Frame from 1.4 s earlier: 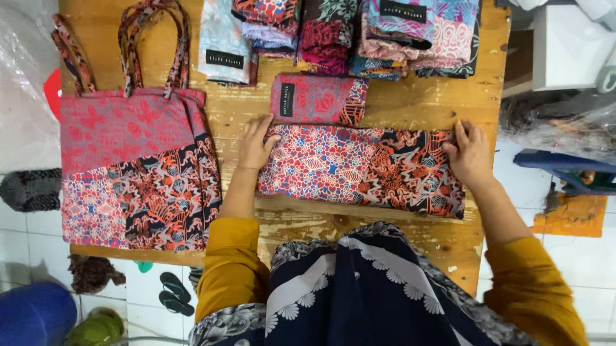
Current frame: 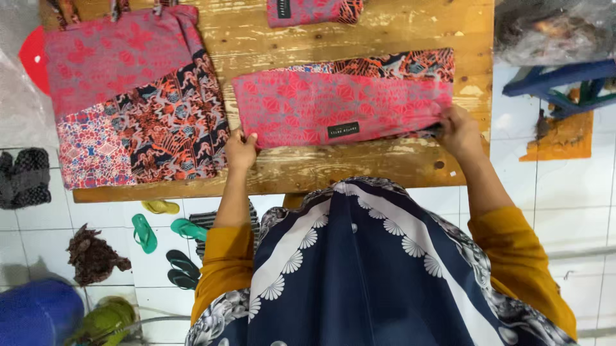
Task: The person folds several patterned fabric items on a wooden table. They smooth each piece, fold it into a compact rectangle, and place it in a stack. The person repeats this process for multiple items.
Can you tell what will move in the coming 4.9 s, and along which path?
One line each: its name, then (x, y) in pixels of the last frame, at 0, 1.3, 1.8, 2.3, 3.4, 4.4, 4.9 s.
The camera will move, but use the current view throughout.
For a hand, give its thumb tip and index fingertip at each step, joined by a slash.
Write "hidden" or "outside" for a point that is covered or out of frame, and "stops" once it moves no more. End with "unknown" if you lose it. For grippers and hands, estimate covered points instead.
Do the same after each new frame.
pink patchwork batik tote bag: (345, 104) (359, 115) (246, 116) (270, 99) (280, 104) (283, 109) (291, 104)
left hand: (257, 136)/(247, 137) (273, 102)/(263, 92) (220, 203)/(211, 202) (305, 191)/(302, 176) (300, 198)/(289, 172) (296, 163)/(284, 160) (290, 160)/(285, 157)
right hand: (440, 120)/(440, 118) (431, 75)/(434, 65) (349, 4)/outside (325, 186)/(301, 171) (329, 143)/(330, 141) (350, 156)/(325, 141) (330, 117)/(329, 110)

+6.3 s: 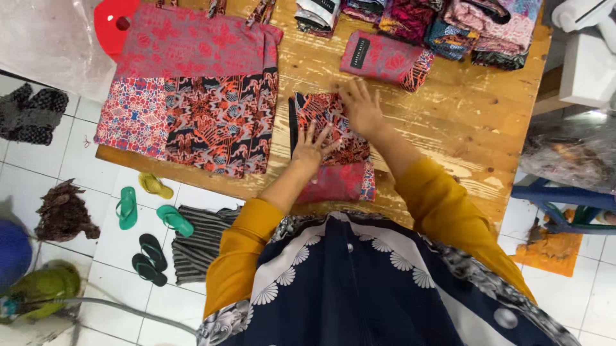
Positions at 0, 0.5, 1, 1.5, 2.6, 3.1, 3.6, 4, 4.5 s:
pink patchwork batik tote bag: (333, 152) (337, 152) (334, 164) (334, 170) (335, 180) (338, 188) (341, 169) (346, 179) (363, 194)
left hand: (311, 182)/(338, 142) (320, 180)/(336, 139) (302, 170)/(325, 147) (322, 167)/(316, 160) (310, 194)/(283, 178) (318, 195)/(310, 185) (316, 189)/(297, 173) (332, 196)/(318, 181) (358, 209)/(352, 204)
right hand: (352, 108)/(343, 86) (363, 133)/(342, 119) (356, 167)/(342, 149) (352, 159)/(348, 144) (358, 209)/(354, 189) (369, 189)/(362, 171) (358, 160)/(351, 141) (341, 160)/(338, 151) (384, 180)/(382, 174)

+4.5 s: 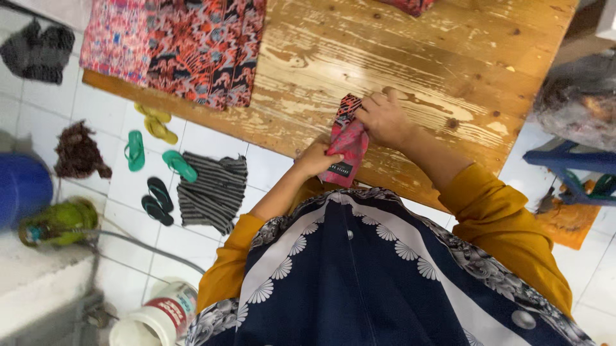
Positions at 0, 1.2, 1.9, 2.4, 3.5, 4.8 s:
pink patchwork batik tote bag: (346, 142) (373, 128) (350, 143) (357, 138) (367, 126) (455, 93)
folded pink batik bag with black label: (409, 5) (409, 5) (409, 5) (409, 5) (391, 3) (407, 3)
left hand: (342, 160)/(338, 156) (300, 100)/(303, 92) (331, 132)/(340, 119) (331, 124)/(336, 118) (358, 3)/outside (363, 12)/(373, 0)
right hand: (365, 126)/(363, 119) (397, 125)/(395, 119) (375, 134)/(369, 127) (379, 136)/(377, 133) (374, 127)/(374, 119) (463, 97)/(464, 85)

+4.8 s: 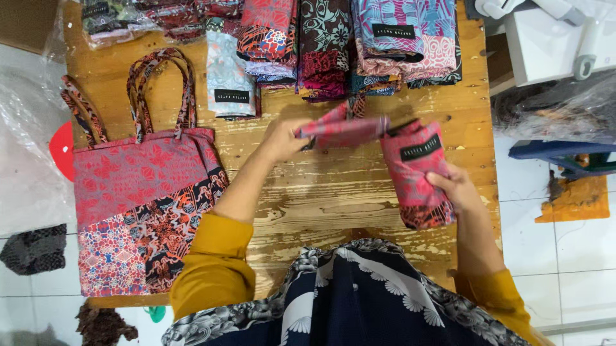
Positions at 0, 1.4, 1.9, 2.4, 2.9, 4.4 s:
pink patchwork batik tote bag: (419, 175) (317, 151) (305, 178) (309, 149) (306, 123) (279, 122)
folded pink batik bag with black label: (342, 129) (302, 113) (334, 129) (299, 191) (310, 145) hidden
left hand: (308, 139)/(312, 127) (300, 159)/(297, 147) (317, 189)/(344, 194) (296, 182)/(269, 165) (280, 130)/(259, 108) (232, 213)/(209, 202)
right hand: (427, 179)/(423, 165) (334, 154)/(332, 146) (323, 172)/(316, 164) (317, 158)/(322, 144) (346, 110)/(353, 93) (301, 162)/(291, 150)

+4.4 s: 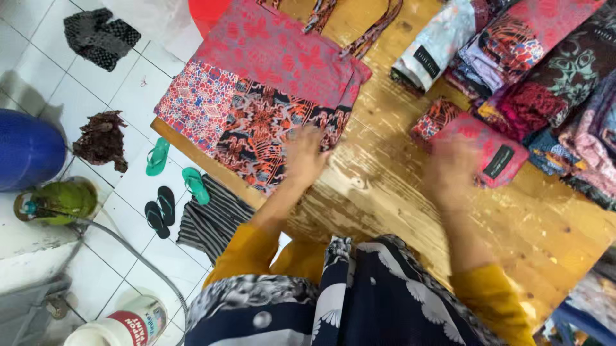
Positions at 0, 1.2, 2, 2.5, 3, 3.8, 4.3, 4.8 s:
pink patchwork batik tote bag: (265, 91) (289, 102) (477, 118) (389, 216) (380, 200) (414, 203) (407, 206) (432, 193)
left hand: (331, 153)/(322, 128) (218, 140)/(219, 134) (260, 49)/(276, 19) (280, 221)/(279, 223) (358, 85)/(352, 61) (318, 158)/(344, 155) (354, 106)/(357, 101) (382, 140)/(387, 114)
right hand: (433, 163)/(438, 147) (395, 170)/(391, 162) outside (442, 306)/(438, 309) (462, 113)/(494, 89) (495, 245)/(494, 232) (525, 197)/(532, 199) (475, 198)/(497, 181)

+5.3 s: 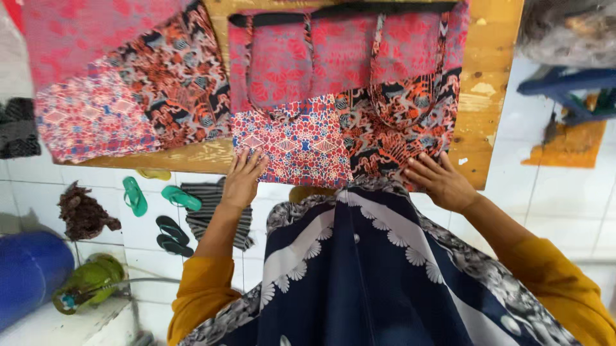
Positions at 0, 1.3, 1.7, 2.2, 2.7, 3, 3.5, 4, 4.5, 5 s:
pink patchwork batik tote bag: (345, 96) (354, 130) (350, 122) (359, 120) (376, 124) (396, 105) (405, 106) (405, 81) (394, 111) (404, 114)
left hand: (258, 182)/(269, 159) (275, 99)/(274, 88) (302, 120)/(297, 98) (286, 103)/(282, 99) (293, 118)/(290, 116) (319, 138)/(319, 135) (358, 170)/(358, 166) (381, 111)/(388, 86) (345, 185)/(369, 175) (343, 197)/(367, 183)
right hand: (428, 186)/(406, 170) (454, 81)/(454, 66) (391, 102)/(400, 80) (442, 82)/(443, 77) (429, 43)/(434, 35) (436, 33)/(454, 4) (383, 88)/(385, 56) (391, 194)/(390, 168) (409, 207)/(398, 192) (419, 222)/(401, 211)

